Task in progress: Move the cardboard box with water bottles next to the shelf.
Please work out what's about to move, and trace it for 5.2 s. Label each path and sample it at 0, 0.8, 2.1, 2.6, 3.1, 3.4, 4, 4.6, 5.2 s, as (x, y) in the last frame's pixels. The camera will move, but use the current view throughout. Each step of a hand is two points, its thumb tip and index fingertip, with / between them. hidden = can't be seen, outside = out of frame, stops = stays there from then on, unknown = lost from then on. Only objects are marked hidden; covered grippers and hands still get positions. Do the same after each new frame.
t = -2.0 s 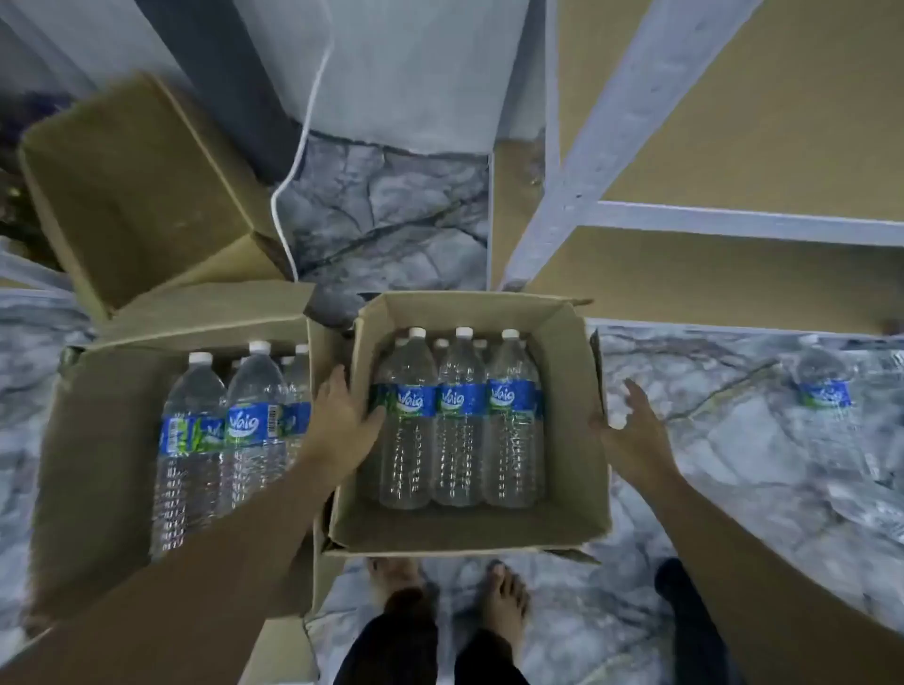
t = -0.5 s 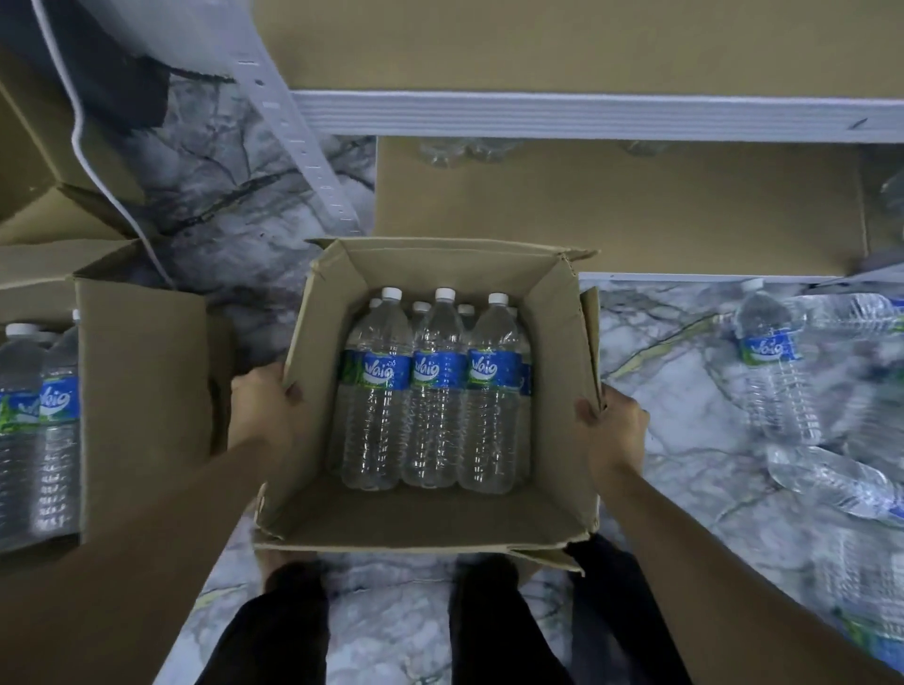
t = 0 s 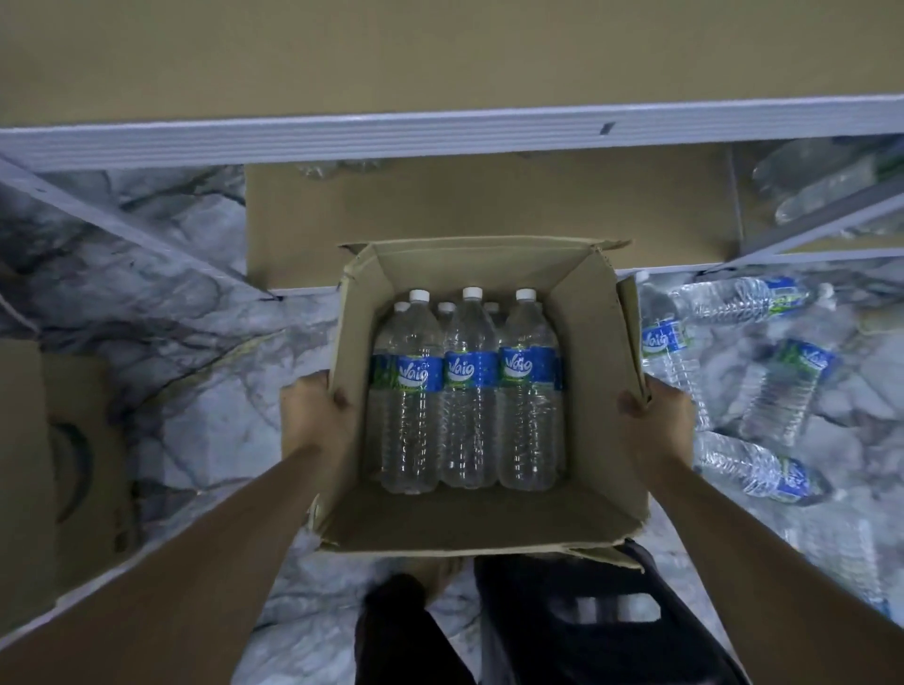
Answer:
open cardboard box with folded-back flaps: (477, 400) (511, 377) (499, 384) stops
open cardboard box with spread flaps: (35, 480) (35, 480) (88, 472) (103, 469) (77, 485) (104, 530) (145, 624) outside outside
left hand: (336, 385)/(335, 402) (358, 373)/(353, 372) outside outside outside outside outside outside outside
right hand: (637, 400)/(633, 408) (663, 395)/(656, 391) outside outside outside/(18, 478) (17, 497)/(44, 485) (40, 599)/(66, 579) (50, 668)/(78, 644) (75, 680)/(96, 648)

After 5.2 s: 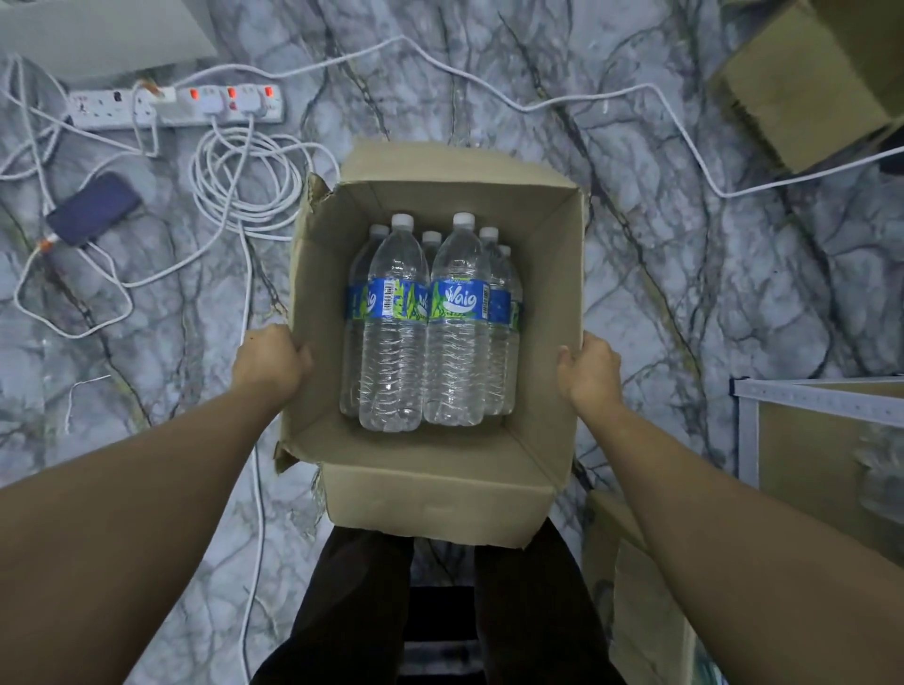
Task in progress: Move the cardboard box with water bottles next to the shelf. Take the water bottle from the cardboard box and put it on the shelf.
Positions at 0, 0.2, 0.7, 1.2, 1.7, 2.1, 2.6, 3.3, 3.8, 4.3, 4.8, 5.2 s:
clear water bottle with blue label: hidden hidden hidden hidden outside outside (695, 684) outside (682, 677) (681, 681) (680, 681) outside
clear water bottle with blue label: hidden hidden hidden hidden (724, 654) (724, 654) (696, 631) (686, 627) (688, 629) (678, 629) (680, 629) outside
left hand: (305, 342)/(283, 355) (298, 349)/(278, 352) (436, 322)/(423, 321) (795, 484)/(776, 459) outside outside/(774, 676) (751, 661)/(750, 620) (710, 663)/(716, 614) (704, 678)/(702, 633) (695, 681)/(715, 609) (693, 682)/(696, 629) outside
right hand: (568, 347)/(570, 344) (565, 355)/(568, 342) (590, 390)/(584, 390) (803, 572)/(780, 549) outside outside (723, 672)/outside (699, 664)/(697, 673) (702, 661)/outside (691, 668)/outside (692, 662)/(684, 672) outside

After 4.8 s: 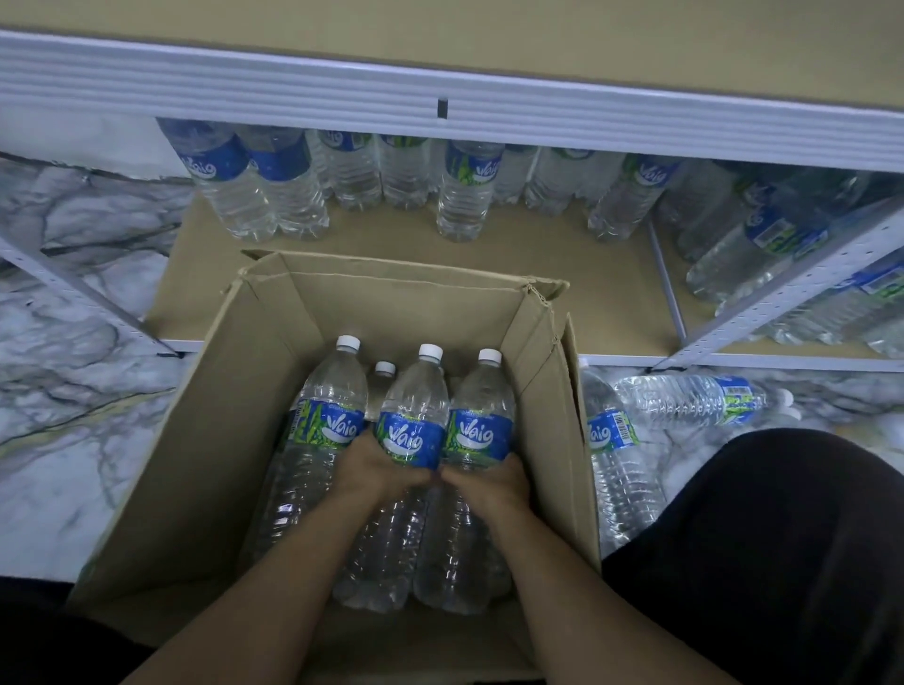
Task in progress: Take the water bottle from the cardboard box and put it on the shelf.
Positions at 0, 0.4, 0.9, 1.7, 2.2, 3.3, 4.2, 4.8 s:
clear water bottle with blue label: (470, 477) (473, 436) (571, 317) outside outside outside outside outside
clear water bottle with blue label: (400, 476) (385, 423) (405, 319) outside outside outside outside outside
left hand: (441, 482)/(402, 452) (435, 440)/(373, 389) (539, 508)/(360, 292) unknown
right hand: (429, 473)/(472, 462) (421, 446)/(477, 415) (509, 444)/(653, 332) unknown

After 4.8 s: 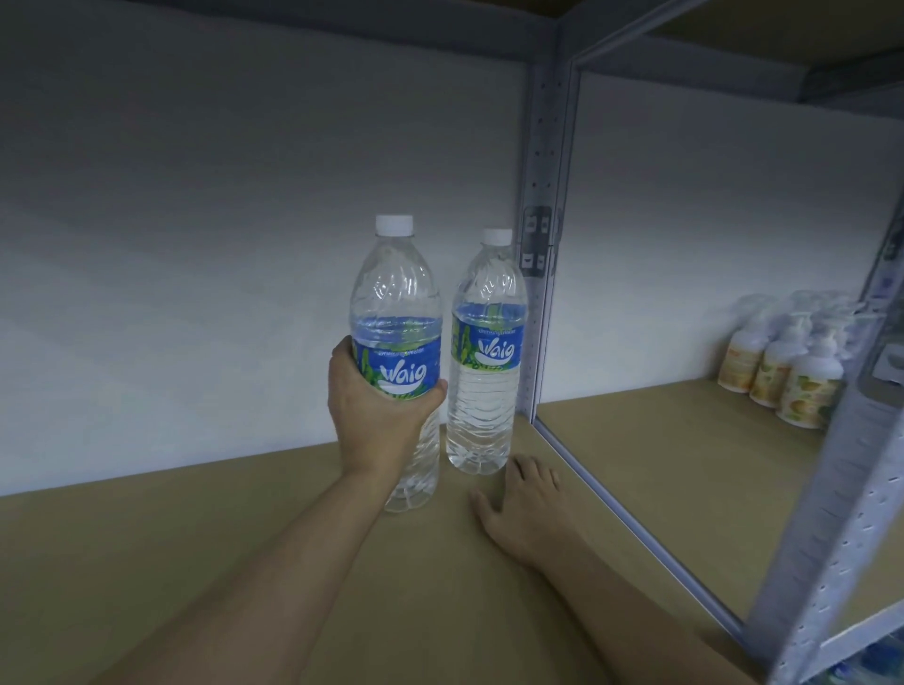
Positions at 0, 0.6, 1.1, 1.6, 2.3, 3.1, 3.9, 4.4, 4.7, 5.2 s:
left hand: (447, 386)/(376, 341) (439, 428)/(368, 362) (432, 424)/(370, 370) (432, 426)/(370, 371) (367, 554)/(339, 506) unknown
right hand: (475, 487)/(502, 461) (475, 488)/(501, 461) (476, 489)/(501, 465) (475, 488)/(502, 464) (475, 498)/(489, 473) outside outside outside outside outside

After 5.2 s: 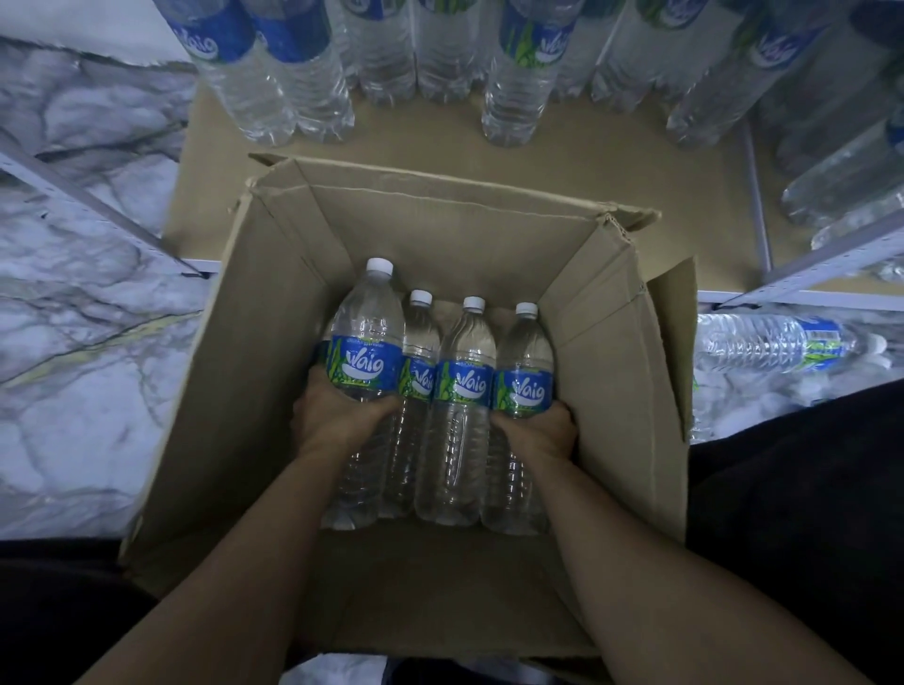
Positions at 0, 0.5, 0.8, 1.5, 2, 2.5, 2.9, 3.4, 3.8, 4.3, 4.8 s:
clear water bottle with blue label: (362, 393) (346, 419) hidden hidden hidden hidden hidden hidden hidden hidden hidden
clear water bottle with blue label: (520, 417) (518, 411) (543, 364) hidden hidden outside outside outside outside outside outside
left hand: (402, 395)/(344, 372) (408, 390)/(342, 357) (444, 386)/(332, 320) unknown
right hand: (484, 415)/(526, 410) (483, 412)/(535, 394) (502, 395)/(557, 347) unknown

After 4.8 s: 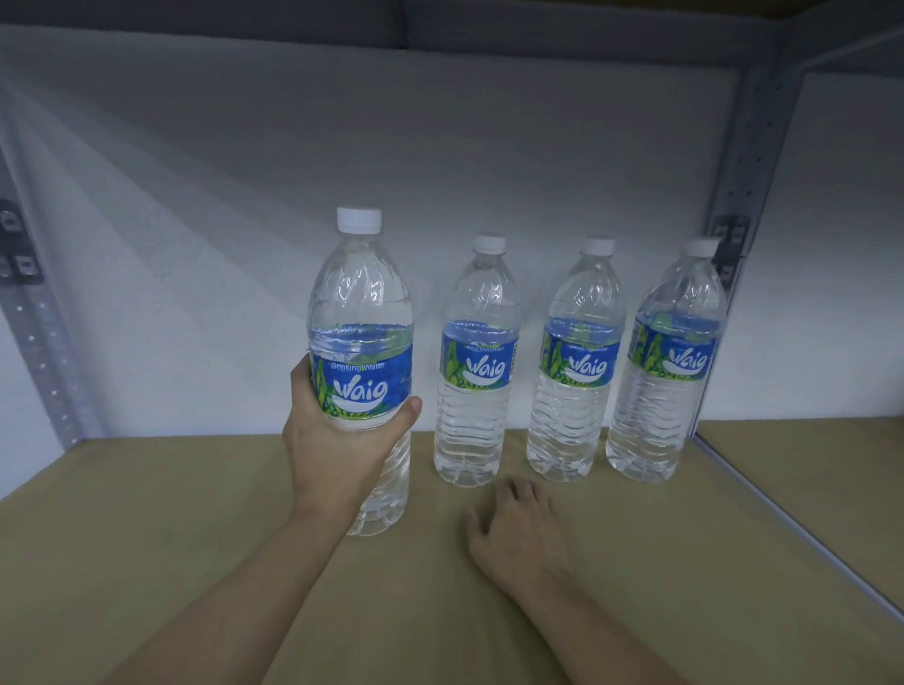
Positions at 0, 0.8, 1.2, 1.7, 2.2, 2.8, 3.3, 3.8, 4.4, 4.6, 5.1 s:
clear water bottle with blue label: (362, 373) (375, 358) (371, 359) (369, 360) (373, 361) (325, 416) (325, 416) hidden hidden hidden hidden
left hand: (418, 405)/(337, 356) (417, 387)/(356, 344) (415, 392)/(353, 342) (413, 393)/(351, 344) (420, 443)/(352, 388) outside outside outside outside outside outside
right hand: (470, 503)/(494, 488) (467, 506)/(490, 485) (470, 506)/(489, 484) (469, 507)/(490, 481) (469, 510)/(488, 493) outside outside outside outside outside outside

